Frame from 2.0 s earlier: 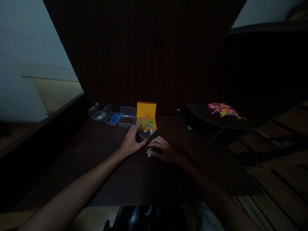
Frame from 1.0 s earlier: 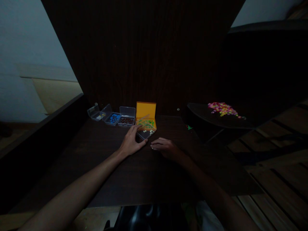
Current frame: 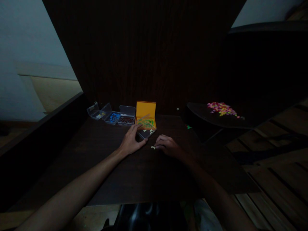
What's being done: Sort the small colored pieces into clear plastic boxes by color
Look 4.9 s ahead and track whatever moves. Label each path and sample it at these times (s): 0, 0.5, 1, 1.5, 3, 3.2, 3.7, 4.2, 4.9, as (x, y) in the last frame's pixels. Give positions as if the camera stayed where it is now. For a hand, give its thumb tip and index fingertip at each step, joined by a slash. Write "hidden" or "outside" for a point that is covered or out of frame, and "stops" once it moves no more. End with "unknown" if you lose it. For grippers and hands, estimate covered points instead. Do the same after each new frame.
clear plastic box with hinged lid: (145, 133) (146, 133) (152, 139) (155, 144) (146, 132) stops
left hand: (146, 139)/(143, 126) (146, 139)/(143, 126) (150, 148)/(151, 132) (152, 154)/(156, 136) (147, 138)/(142, 126) stops
right hand: (155, 147)/(154, 148) (157, 143)/(156, 145) (160, 138)/(158, 140) (158, 139)/(156, 142) (153, 151)/(151, 146) (153, 149)/(151, 149) stops

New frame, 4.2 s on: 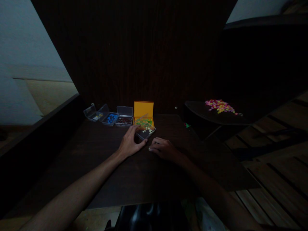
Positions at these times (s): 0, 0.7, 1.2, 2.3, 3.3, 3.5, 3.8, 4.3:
clear plastic box with hinged lid: (145, 132) (145, 133) (152, 140) (152, 141) (152, 137) stops
left hand: (145, 139)/(141, 127) (145, 139)/(141, 127) (149, 150)/(152, 134) (150, 152)/(151, 134) (149, 147)/(144, 135) (149, 146)/(143, 134) (149, 145)/(143, 132) (149, 145)/(143, 130)
right hand: (150, 151)/(150, 151) (151, 149)/(151, 150) (156, 140)/(155, 141) (155, 140)/(154, 142) (169, 126)/(165, 122) (164, 133)/(165, 138) (162, 143)/(173, 149) (164, 148)/(169, 151)

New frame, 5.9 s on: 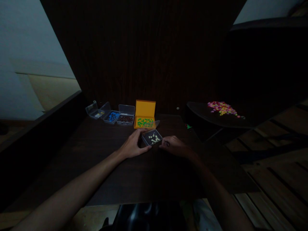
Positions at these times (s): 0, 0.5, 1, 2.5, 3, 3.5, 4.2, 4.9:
left hand: (150, 147)/(147, 131) (150, 150)/(149, 134) (150, 152)/(150, 135) (146, 146)/(142, 121) (146, 145)/(148, 132) (147, 147)/(153, 135) (148, 148)/(154, 137) (148, 148)/(153, 139)
right hand: (160, 147)/(164, 149) (158, 142)/(158, 144) (157, 142)/(156, 143) (156, 147)/(158, 127) (154, 148)/(157, 134) (153, 149)/(155, 137) (154, 148)/(150, 134) (154, 148)/(150, 134)

